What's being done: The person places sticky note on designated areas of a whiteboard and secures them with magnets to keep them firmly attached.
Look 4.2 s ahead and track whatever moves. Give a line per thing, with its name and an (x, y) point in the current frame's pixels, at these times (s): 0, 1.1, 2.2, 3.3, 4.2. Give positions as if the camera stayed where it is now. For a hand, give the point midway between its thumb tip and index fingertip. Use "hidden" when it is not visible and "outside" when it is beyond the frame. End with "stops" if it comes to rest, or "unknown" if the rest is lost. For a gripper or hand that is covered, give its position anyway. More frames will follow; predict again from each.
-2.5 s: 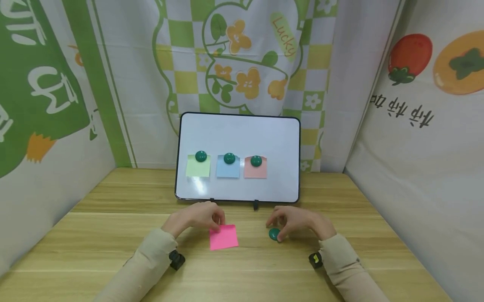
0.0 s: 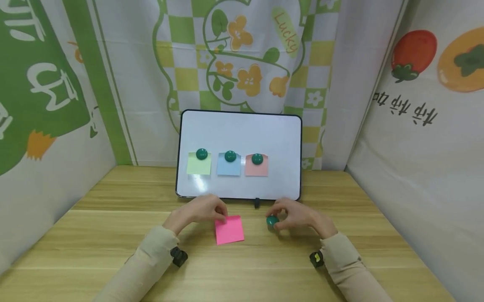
bright pink sticky note: (230, 230) (237, 224) (251, 201) (271, 179) (281, 169)
round green magnet: (272, 221) (273, 211) (274, 201) (279, 194) (282, 188)
left hand: (220, 220) (228, 214) (243, 191) (260, 168) (270, 156)
right hand: (263, 220) (263, 211) (265, 201) (271, 195) (273, 188)

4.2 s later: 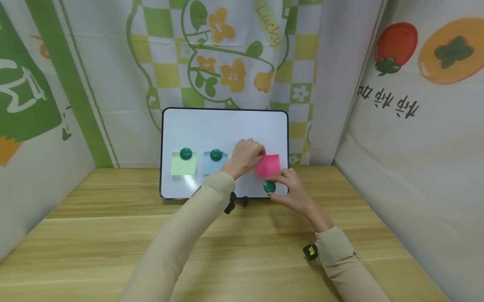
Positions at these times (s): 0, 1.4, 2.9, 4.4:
round green magnet: (269, 186) (273, 169) (271, 155) (269, 153)
right hand: (260, 186) (264, 170) (262, 154) (260, 152)

